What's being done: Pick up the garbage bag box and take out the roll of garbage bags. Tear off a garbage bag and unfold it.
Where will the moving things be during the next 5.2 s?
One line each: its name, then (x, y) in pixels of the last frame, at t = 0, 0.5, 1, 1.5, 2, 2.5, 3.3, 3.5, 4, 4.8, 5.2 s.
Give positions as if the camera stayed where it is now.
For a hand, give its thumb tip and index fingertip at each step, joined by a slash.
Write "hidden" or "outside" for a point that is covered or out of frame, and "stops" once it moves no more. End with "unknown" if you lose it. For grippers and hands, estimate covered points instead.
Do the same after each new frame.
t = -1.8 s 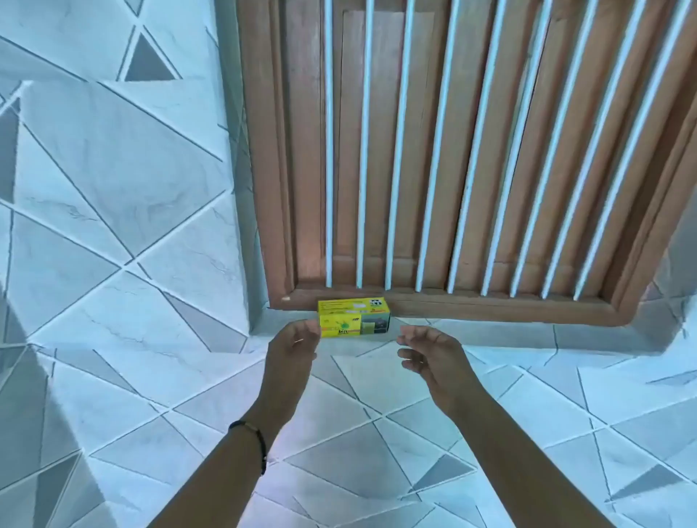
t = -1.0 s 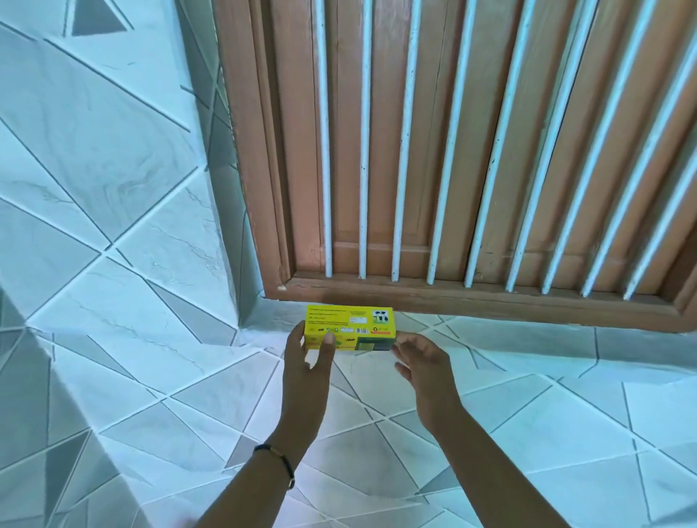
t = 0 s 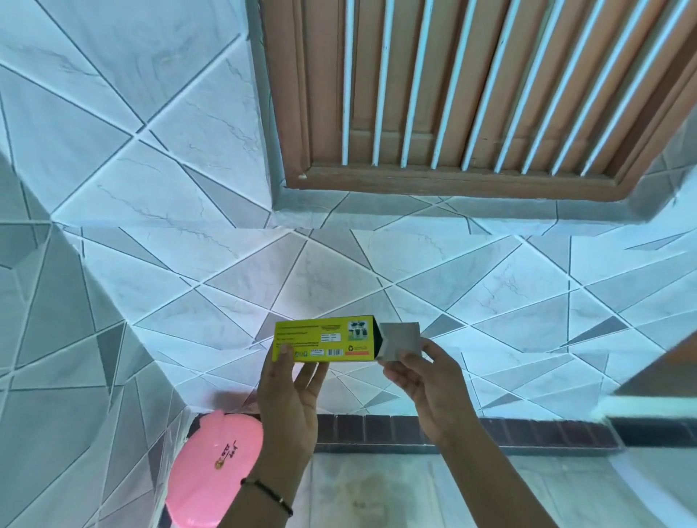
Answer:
yellow garbage bag box: (325, 340) (352, 319) (370, 287) (366, 240) (352, 187) (357, 189) stops
roll of black garbage bags: hidden hidden (421, 290) (435, 273) (451, 258) (445, 268) (398, 365) (401, 380) (412, 421) (444, 401) (455, 394)
single black garbage bag: hidden hidden hidden hidden hidden hidden hidden (349, 362) (332, 433) (346, 396) (360, 404)
left hand: (288, 346)/(291, 330) (317, 323)/(323, 314) (341, 281)/(331, 262) (342, 228)/(328, 215) (334, 171)/(314, 175) (344, 175)/(313, 172) (366, 334)/(369, 340) (324, 346)/(329, 351) (301, 391)/(271, 345) (308, 383)/(318, 389) (358, 389)/(354, 347)
right hand: (397, 354)/(398, 340) (415, 330)/(407, 328) (410, 313)/(407, 291) (445, 278)/(439, 274) (468, 268)/(462, 258) (462, 276)/(454, 264) (382, 330)/(367, 342) (384, 365)/(368, 363) (387, 401)/(380, 391) (421, 382)/(409, 378) (434, 369)/(419, 362)

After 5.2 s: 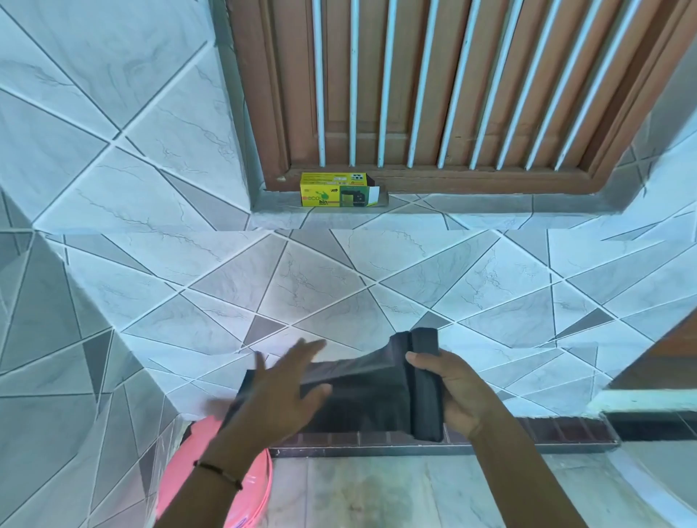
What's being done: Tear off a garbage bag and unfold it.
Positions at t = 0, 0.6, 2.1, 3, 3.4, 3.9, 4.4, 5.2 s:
roll of black garbage bags: (426, 383) (445, 391) (441, 384) (437, 383) (446, 378) (429, 375) (437, 388) (433, 395)
single black garbage bag: (332, 396) (346, 400) (388, 448) (368, 425) (350, 454) (337, 456) (360, 429) (365, 459)
left hand: (329, 381)/(327, 341) (331, 369)/(336, 359) (397, 364)/(399, 345) (374, 357)/(385, 356) (379, 395)/(382, 398) (372, 386)/(377, 382) (386, 394)/(380, 393) (383, 397)/(387, 415)
right hand: (403, 359)/(393, 354) (420, 358)/(409, 354) (404, 361)/(394, 354) (407, 359)/(408, 351) (412, 351)/(416, 344) (409, 356)/(410, 348) (389, 374)/(399, 353) (401, 401)/(398, 393)

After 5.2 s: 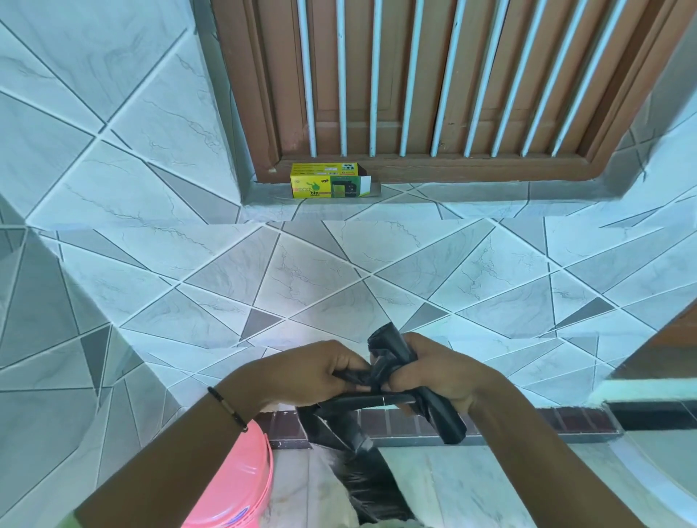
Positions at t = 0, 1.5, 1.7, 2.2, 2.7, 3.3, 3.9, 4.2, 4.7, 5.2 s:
roll of black garbage bags: (418, 384) (431, 365) (432, 356) (438, 343) (448, 331) (434, 346) (406, 350) (403, 355) (418, 356) (417, 368)
single black garbage bag: (348, 449) (317, 405) (317, 411) (312, 416) (277, 421) (343, 400) (353, 422) (354, 417) (314, 434) (328, 436)
left hand: (369, 387)/(371, 405) (362, 353)/(345, 364) (361, 357)/(340, 357) (360, 361)/(345, 370) (338, 364)/(324, 371) (353, 341)/(359, 356) (362, 337)/(373, 346) (364, 336)/(362, 368) (347, 346)/(352, 359) (367, 352)/(367, 355)
right hand: (386, 391)/(383, 382) (374, 348)/(384, 350) (379, 342)/(391, 338) (390, 335)/(399, 320) (408, 333)/(410, 319) (410, 312)/(376, 309) (389, 311)/(376, 326) (369, 330)/(376, 333) (374, 339)/(384, 340) (398, 335)/(386, 332)

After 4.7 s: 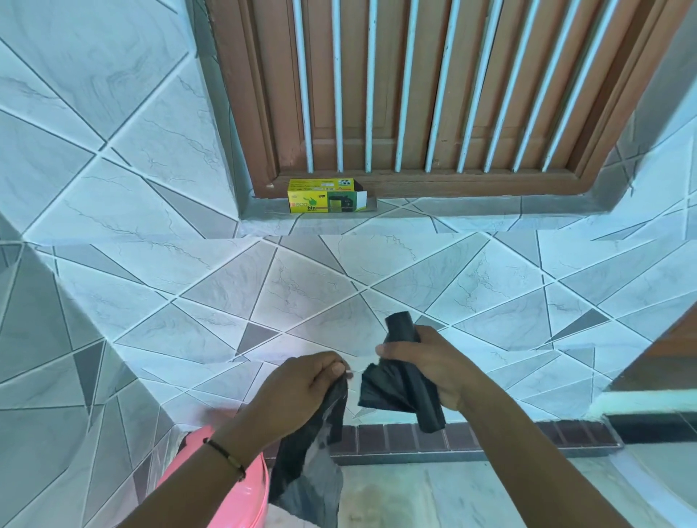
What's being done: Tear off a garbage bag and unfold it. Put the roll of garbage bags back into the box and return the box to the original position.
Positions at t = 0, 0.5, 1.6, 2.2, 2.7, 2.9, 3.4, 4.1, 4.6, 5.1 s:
roll of black garbage bags: (415, 371) (414, 383) (423, 372) (384, 366) (388, 374) (374, 362) (374, 348) (388, 296) (426, 263) (437, 259)
single black garbage bag: (311, 452) (325, 454) (331, 411) (341, 439) (327, 440) (322, 436) (291, 459) (307, 370) (310, 295) (276, 313)
left hand: (344, 361)/(349, 374) (365, 367)/(364, 370) (329, 330)/(340, 334) (352, 359)/(361, 362) (341, 359)/(350, 368) (359, 352)/(347, 356) (354, 363)/(346, 336) (342, 281)/(340, 275) (322, 196)/(319, 166) (318, 222)/(309, 187)
right hand: (371, 354)/(382, 354) (396, 350)/(383, 347) (423, 333)/(425, 322) (401, 353)/(397, 356) (412, 371)/(405, 363) (416, 335)/(398, 357) (391, 366)/(392, 335) (404, 303)/(410, 289) (441, 273)/(449, 262) (454, 272)/(464, 262)

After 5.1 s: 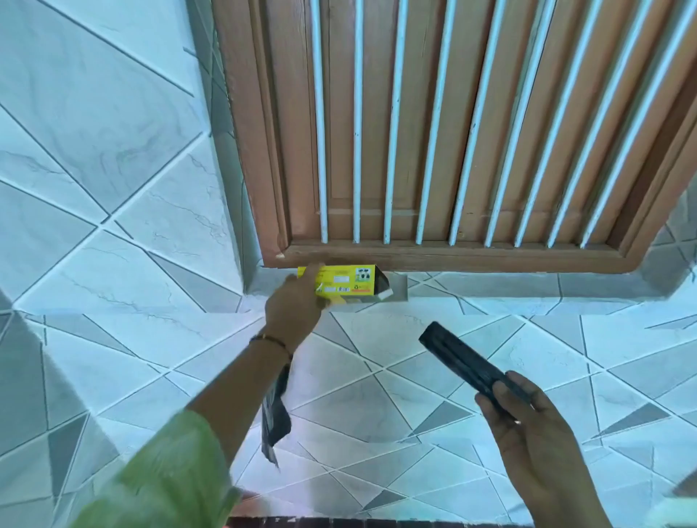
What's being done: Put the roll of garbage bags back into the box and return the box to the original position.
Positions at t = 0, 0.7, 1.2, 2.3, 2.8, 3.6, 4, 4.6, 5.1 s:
yellow garbage bag box: (340, 282) (350, 401) (360, 443) (353, 469) (353, 473) (348, 488) (350, 486) (360, 491) (361, 474)
roll of black garbage bags: (473, 367) (445, 421) (458, 438) (477, 461) (446, 467) (463, 476) (426, 484) hidden hidden
single black garbage bag: (276, 412) outside outside outside outside outside outside outside outside
left hand: (329, 301)/(321, 262) (343, 423)/(330, 376) (360, 473)/(335, 416) (342, 500)/(329, 438) (348, 514)/(337, 457) (337, 524)/(336, 467) (336, 516)/(338, 459) (342, 506)/(340, 442) (343, 487)/(336, 424)
right hand: (495, 386)/(507, 377) (465, 449)/(471, 430) (467, 459)/(495, 425) (496, 479)/(530, 449) (457, 484)/(494, 456) (488, 486)/(486, 463) (436, 503)/(459, 457) (433, 491)/(420, 479) (413, 487)/(399, 435)

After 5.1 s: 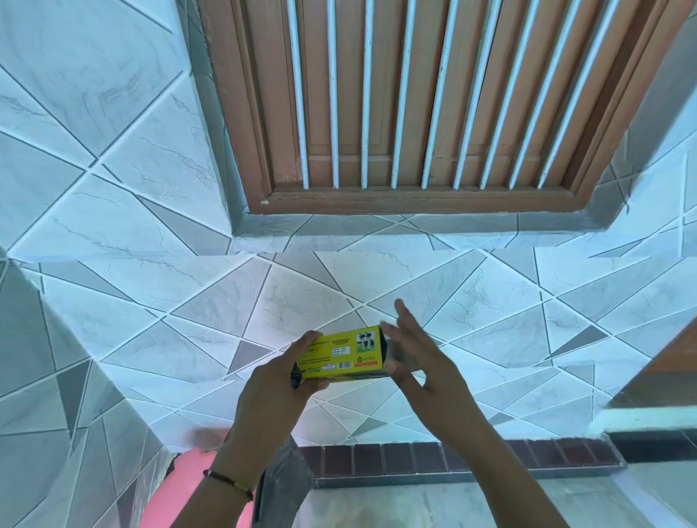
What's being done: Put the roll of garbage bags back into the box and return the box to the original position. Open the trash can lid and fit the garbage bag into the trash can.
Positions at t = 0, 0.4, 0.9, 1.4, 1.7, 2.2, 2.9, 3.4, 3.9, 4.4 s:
yellow garbage bag box: (342, 354) (343, 354) (331, 336) (318, 285) (322, 217) (327, 209) stops
single black garbage bag: (284, 484) (286, 474) (279, 444) (273, 392) (285, 325) (281, 306) (294, 342) (316, 391) (270, 453) (268, 487)
left hand: (329, 374)/(321, 328) (331, 374)/(323, 330) (319, 355)/(311, 312) (304, 300)/(276, 262) (301, 226)/(287, 207) (306, 215)/(293, 213) (285, 278)/(294, 269) (306, 370)/(309, 359) (279, 371)/(278, 381) (262, 396)/(269, 401)
right hand: (383, 358)/(372, 323) (396, 342)/(392, 314) (373, 325)/(367, 298) (343, 301)/(352, 251) (350, 234)/(353, 205) (356, 225)/(356, 210) (298, 357)/(296, 363) (332, 351)/(323, 347) (318, 415)/(314, 399) (291, 460)/(298, 421)

